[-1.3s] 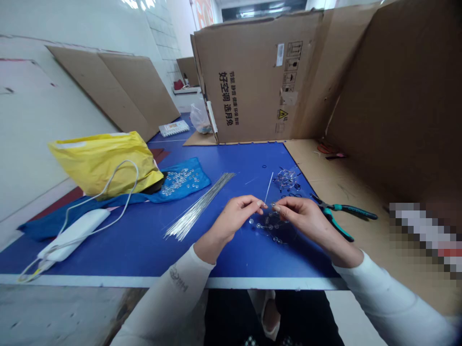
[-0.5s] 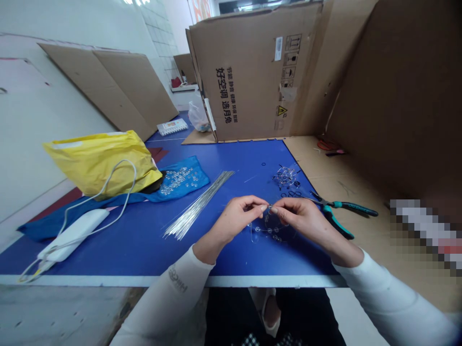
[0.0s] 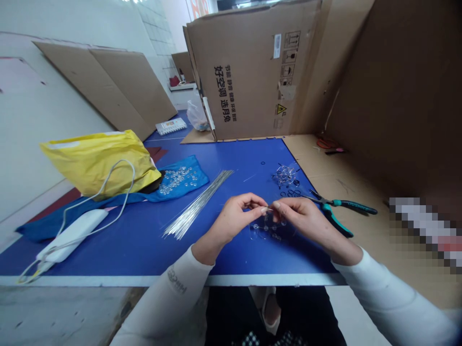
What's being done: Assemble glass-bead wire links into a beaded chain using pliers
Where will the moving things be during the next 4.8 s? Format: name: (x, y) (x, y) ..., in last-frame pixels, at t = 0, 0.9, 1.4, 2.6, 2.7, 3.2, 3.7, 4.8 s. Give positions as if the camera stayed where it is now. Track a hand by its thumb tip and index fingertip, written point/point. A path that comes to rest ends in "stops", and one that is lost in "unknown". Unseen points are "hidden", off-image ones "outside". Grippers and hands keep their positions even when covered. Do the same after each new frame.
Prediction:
left hand: (267, 209)/(267, 207) (267, 211)/(267, 205) (264, 207)/(267, 209) (258, 198)/(260, 203) stops
right hand: (273, 205)/(275, 221) (280, 200)/(274, 198) (281, 203)/(274, 200) (273, 194)/(267, 195) (268, 193)/(265, 195) (262, 191)/(262, 194) stops

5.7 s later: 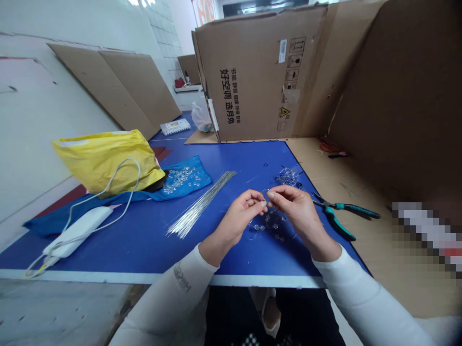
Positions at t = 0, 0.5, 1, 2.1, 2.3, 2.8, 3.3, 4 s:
left hand: (268, 203)/(265, 201) (262, 196)/(263, 201) stops

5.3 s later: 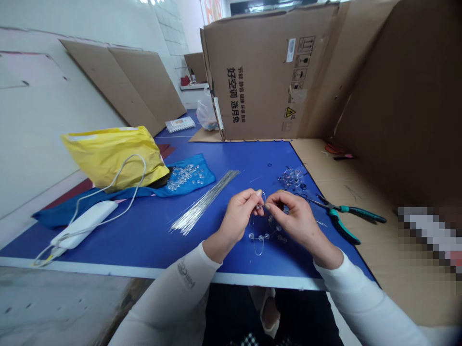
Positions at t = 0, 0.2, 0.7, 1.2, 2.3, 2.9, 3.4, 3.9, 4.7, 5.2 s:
wire strand with clear glass beads: (261, 229) (261, 225) (262, 220) (267, 221) (269, 225) (269, 222) (270, 225) stops
left hand: (262, 191)/(263, 204) (262, 189)/(265, 202) (262, 193)/(264, 201) (260, 188)/(269, 195) (265, 205)/(271, 202) (268, 201)/(269, 211) (269, 204)/(270, 213) (273, 208)/(269, 212) (271, 207)/(270, 212) (274, 210)/(269, 212)
right hand: (268, 204)/(267, 211) (268, 202)/(269, 207) (270, 200)/(269, 200) (276, 194)/(277, 198) (272, 195)/(274, 201) stops

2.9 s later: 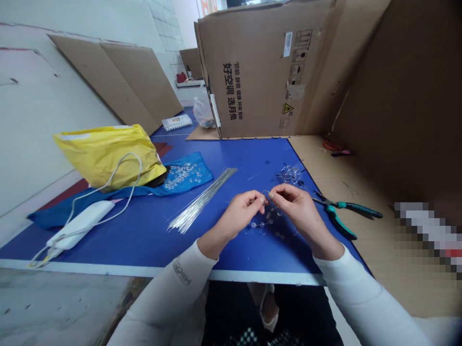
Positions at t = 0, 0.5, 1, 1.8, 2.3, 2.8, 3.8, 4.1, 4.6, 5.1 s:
wire strand with clear glass beads: (266, 219) (266, 222) (266, 222) (267, 224) (266, 224) (262, 219) (259, 220) (261, 220) (265, 229) (265, 226)
left hand: (264, 199)/(266, 208) (265, 201)/(267, 210) (270, 205)/(266, 209) (268, 204)/(267, 210) (270, 207)/(266, 209) (262, 198)/(258, 203) (262, 195)/(257, 202) (264, 198)/(261, 203) (269, 205)/(265, 213) (269, 202)/(267, 209)

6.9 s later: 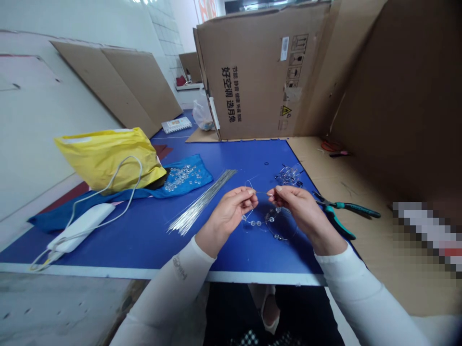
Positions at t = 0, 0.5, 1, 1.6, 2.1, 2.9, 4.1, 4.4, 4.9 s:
wire strand with clear glass beads: (260, 217) (258, 213) (255, 213) (255, 212) (253, 207) (248, 200) (253, 202) (254, 203) (256, 206)
green-handled pliers: (337, 210) (337, 210) (337, 210) (337, 210) (337, 210) (337, 210) (330, 210) (330, 210) (360, 197)
left hand: (256, 191)/(253, 195) (249, 187)/(247, 190) (251, 186)/(247, 191) (248, 185)/(246, 188) (241, 181)/(240, 185) (233, 178)/(231, 181) (238, 179)/(235, 183) (240, 180)/(238, 184) (249, 184)/(246, 190)
right hand: (275, 187)/(268, 195) (275, 187)/(268, 195) (273, 189)/(267, 195) (274, 189)/(268, 193) (276, 186)/(273, 187) (284, 184)/(281, 184) (329, 217)/(334, 202) (330, 217)/(333, 204) (356, 206)/(355, 195)

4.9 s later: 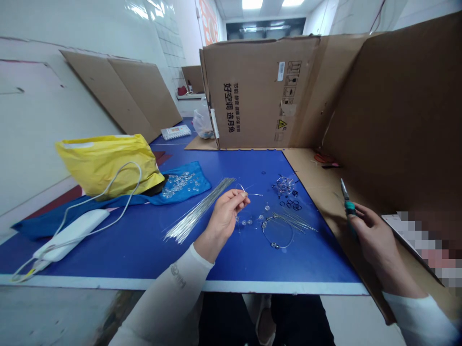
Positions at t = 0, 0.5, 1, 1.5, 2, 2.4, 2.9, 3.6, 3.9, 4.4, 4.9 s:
wire strand with clear glass beads: (255, 214) (255, 216) (257, 210) (247, 164) (254, 165) (246, 165) (255, 171) (261, 181) (262, 183) (265, 185) (266, 182)
green-handled pliers: (350, 207) (349, 207) (325, 180) (341, 105) (320, 120) (309, 129) (313, 129) (301, 136) (293, 143) (296, 141) (299, 139)
left hand: (248, 193)/(245, 198) (248, 194)/(245, 198) (248, 187)/(244, 190) (227, 136)/(225, 144) (234, 135)/(231, 145) (221, 139)/(220, 143) (240, 141)/(237, 148) (259, 153)/(256, 158) (266, 155)/(264, 162) (259, 154)/(265, 159) (263, 156)/(264, 159)
right hand: (347, 215)/(346, 204) (356, 209)/(339, 209) (327, 182)/(320, 179) (320, 129)/(316, 120) (303, 141)/(300, 139) (302, 150)/(295, 146) (304, 149)/(297, 143) (290, 158)/(287, 156) (281, 165)/(282, 161) (285, 160)/(285, 159) (287, 158)/(287, 156)

